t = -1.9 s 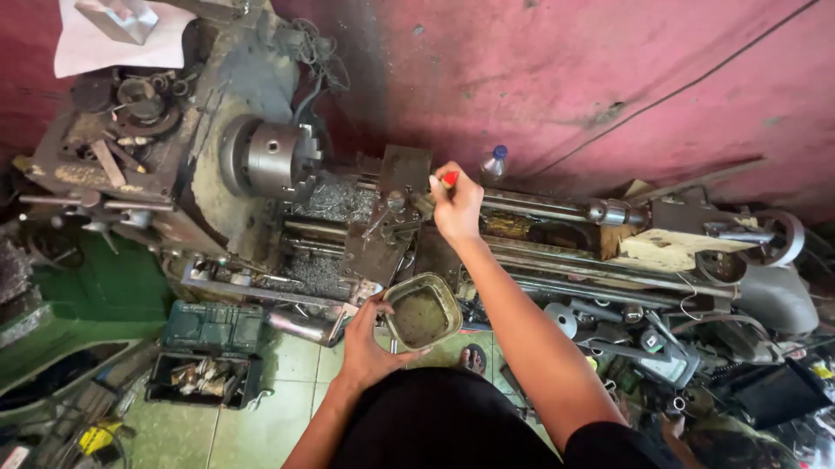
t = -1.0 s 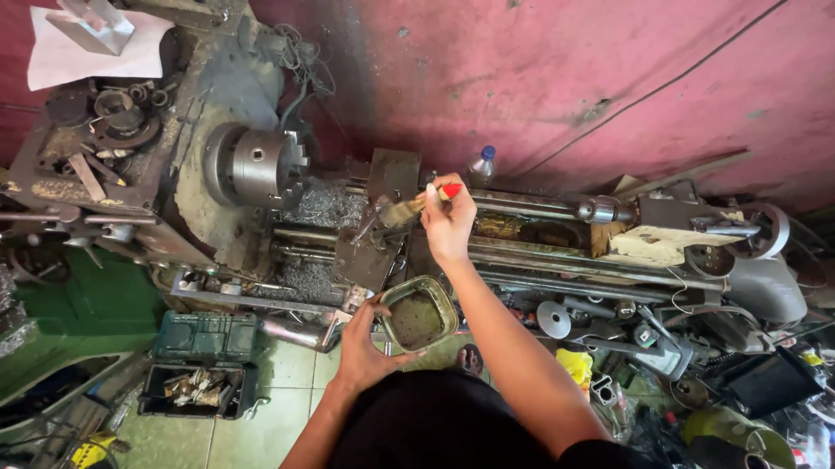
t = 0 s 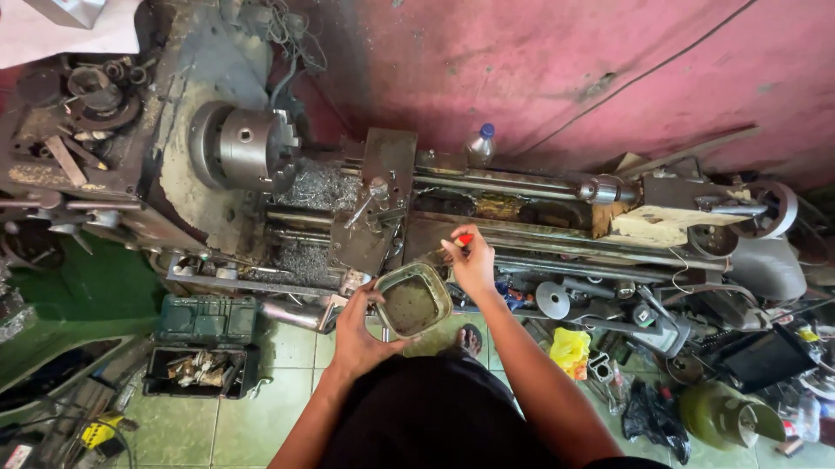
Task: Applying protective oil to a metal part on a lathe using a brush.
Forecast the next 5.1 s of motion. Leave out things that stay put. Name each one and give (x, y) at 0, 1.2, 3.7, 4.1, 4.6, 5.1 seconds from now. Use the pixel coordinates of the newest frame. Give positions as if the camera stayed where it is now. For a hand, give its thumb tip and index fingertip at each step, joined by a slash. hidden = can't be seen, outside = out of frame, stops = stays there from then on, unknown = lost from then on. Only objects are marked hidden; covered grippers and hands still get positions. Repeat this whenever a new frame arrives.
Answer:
small paintbrush with red-tipped wooden handle: (449, 249) (439, 239) (463, 235) (441, 239) (437, 241) (445, 248)
square translucent plastic tub: (412, 301) (389, 299) (388, 277) (379, 280) (378, 279) (372, 277)
left hand: (410, 337)/(378, 305) (391, 335)/(357, 308) (364, 312)/(344, 288) (389, 312)/(349, 291) stops
right hand: (442, 242)/(451, 237) (440, 230)/(444, 229) (459, 244)/(462, 241) (434, 237)/(443, 237) (430, 239)/(437, 241) (438, 240)/(446, 251)

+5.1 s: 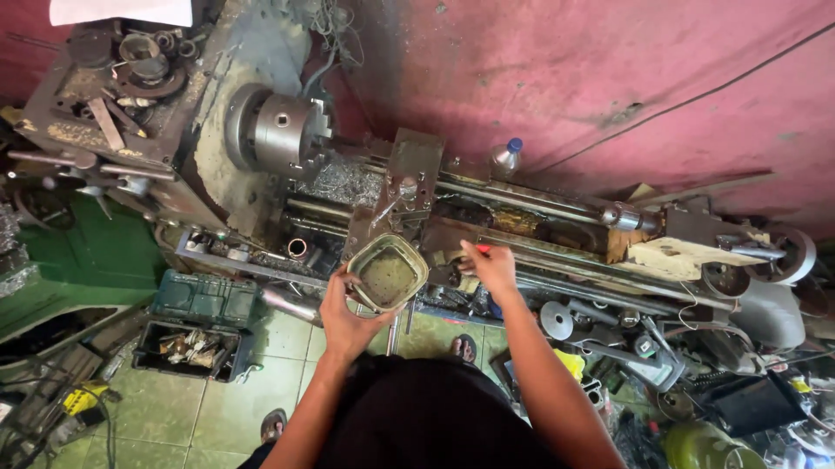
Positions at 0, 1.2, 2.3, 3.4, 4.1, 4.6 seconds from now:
small paintbrush with red-tipped wooden handle: (461, 253) (471, 239) stops
square translucent plastic tub: (388, 272) (436, 266) (494, 245) (480, 248) (475, 258) (465, 261)
dark grey oil bottle with red neck ring: (301, 251) (301, 251) (296, 254) (288, 224) (351, 254) (347, 255)
left hand: (398, 308)/(358, 286) (432, 305)/(402, 257) (313, 247)/(282, 256) (315, 225)/(283, 211) (365, 251)/(335, 236) (383, 262)/(327, 226)
right hand: (453, 244)/(460, 256) (474, 250)/(464, 243) (533, 250)/(526, 251) (517, 249)/(508, 253) (510, 255)/(502, 256) (504, 256)/(494, 257)

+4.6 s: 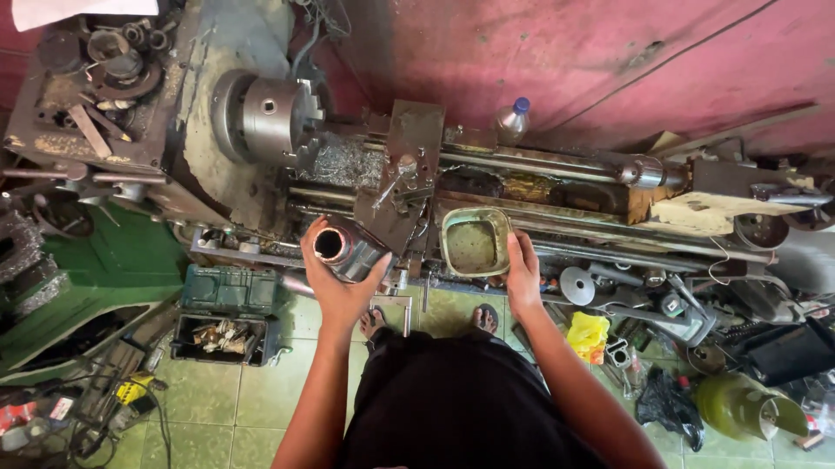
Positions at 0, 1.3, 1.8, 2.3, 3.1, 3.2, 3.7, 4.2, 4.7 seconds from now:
square translucent plastic tub: (475, 242) (459, 250) stops
dark grey oil bottle with red neck ring: (350, 251) (379, 222) (379, 211) (382, 210) (389, 213) stops
left hand: (387, 256)/(326, 225) (392, 240)/(425, 223) (383, 221)/(436, 219) (389, 221)/(438, 218) (393, 222)/(444, 221) (393, 223)/(445, 221) (393, 225)/(449, 225) (394, 225)/(453, 227) (394, 229)/(451, 218)
right hand: (515, 234)/(505, 235) (491, 241)/(488, 231) (494, 237)/(486, 228) (495, 239)/(489, 231) (496, 240)/(487, 232) (496, 241)/(487, 232) (499, 241)/(489, 232) stops

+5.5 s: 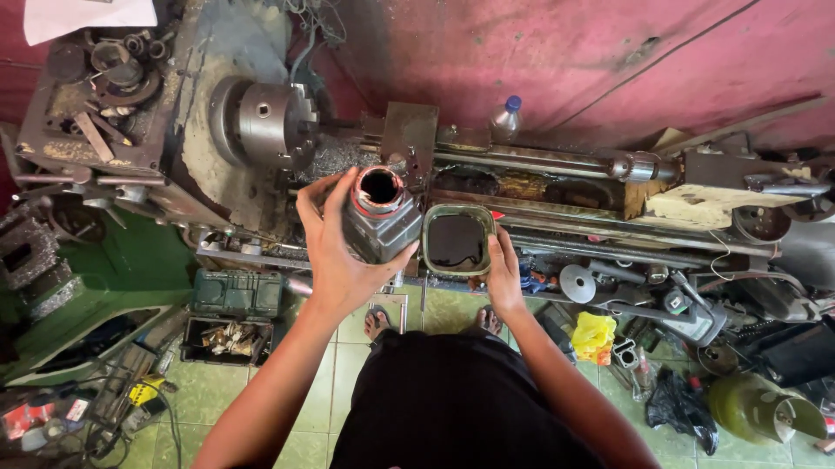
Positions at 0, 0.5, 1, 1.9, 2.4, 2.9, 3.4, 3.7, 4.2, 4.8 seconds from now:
square translucent plastic tub: (458, 240) (461, 242) (464, 240) (475, 231) (476, 228) (476, 233) (474, 237) (472, 238) stops
dark grey oil bottle with red neck ring: (381, 219) (297, 229) (297, 243) (318, 245) (321, 250) (323, 241) (320, 246) (315, 246) (313, 245) (308, 241)
left hand: (412, 248)/(354, 169) (340, 249)/(243, 203) (326, 243)/(260, 233) (342, 256)/(296, 240) (346, 257)/(302, 248) (339, 243)/(310, 240) (335, 244)/(308, 243) (327, 247)/(304, 247) (326, 251)/(296, 245) (316, 241)/(278, 240)
right hand: (501, 239)/(491, 228) (503, 242)/(494, 233) (499, 237)/(490, 225) (509, 230)/(503, 217) (513, 229)/(505, 218) (513, 232)/(504, 222) (512, 235)/(503, 223) (509, 237)/(502, 225) stops

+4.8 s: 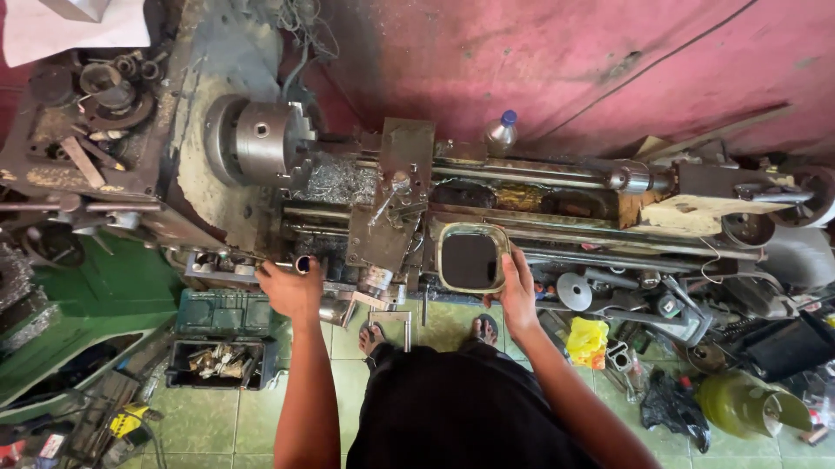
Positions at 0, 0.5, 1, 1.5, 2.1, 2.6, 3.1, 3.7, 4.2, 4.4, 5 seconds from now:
small paintbrush with red-tipped wooden handle: (493, 234) (493, 234) (493, 234) (480, 235) (468, 233) (500, 214) (476, 266) (465, 283) (479, 293) (486, 290) (502, 283)
square translucent plastic tub: (471, 258) (472, 259) (460, 278) (426, 291) (412, 289) (422, 269) (449, 274) (453, 290) (463, 305) (458, 304) (449, 302)
left hand: (315, 263)/(276, 264) (446, 309)/(406, 235) (461, 322)/(441, 240) (424, 336)/(404, 263) (416, 330)/(384, 260) (434, 309)/(393, 245) (452, 315)/(428, 247) (454, 332)/(437, 265) (458, 342)/(444, 277) (455, 342)/(440, 277) (449, 339)/(427, 276)
right hand: (508, 257)/(499, 246) (512, 258)/(502, 247) (500, 268)/(489, 258) (487, 237)/(491, 219) (483, 240)/(482, 220) (520, 208)/(522, 202) (468, 270)/(467, 260) (476, 283)/(473, 276) (488, 298)/(485, 292) (501, 293)/(498, 289) (538, 265)/(534, 270)

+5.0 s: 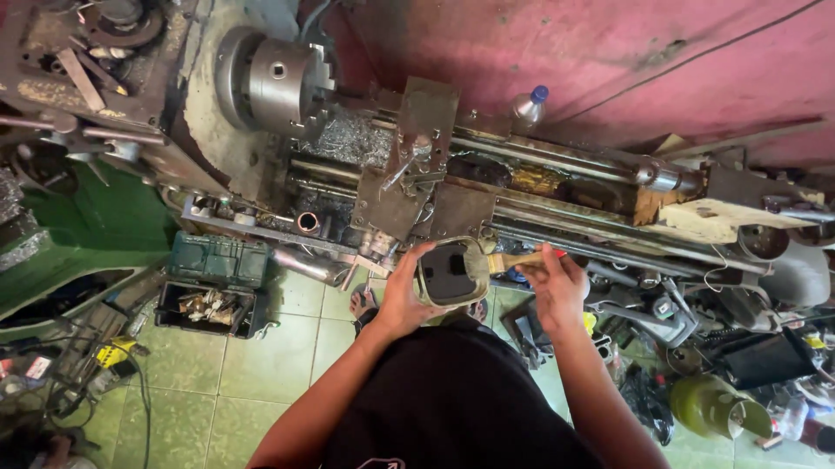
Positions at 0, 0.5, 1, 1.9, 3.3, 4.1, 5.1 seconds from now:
small paintbrush with red-tipped wooden handle: (514, 261) (509, 268) (513, 238) (487, 207) (475, 181) (483, 143) (437, 144)
square translucent plastic tub: (451, 274) (451, 273) (443, 268) (427, 294) (427, 298) (420, 289) (421, 283)
left hand: (445, 311)/(432, 245) (445, 310)/(434, 245) (440, 310)/(425, 244) (428, 333)/(406, 265) (427, 337)/(406, 264) (428, 330)/(397, 257) (426, 321)/(395, 250)
right hand: (545, 247)/(540, 252) (536, 258)/(531, 262) (531, 230)/(538, 236) (499, 200)/(504, 204) (490, 172)/(500, 173) (502, 135)/(510, 135) (440, 138)/(445, 137)

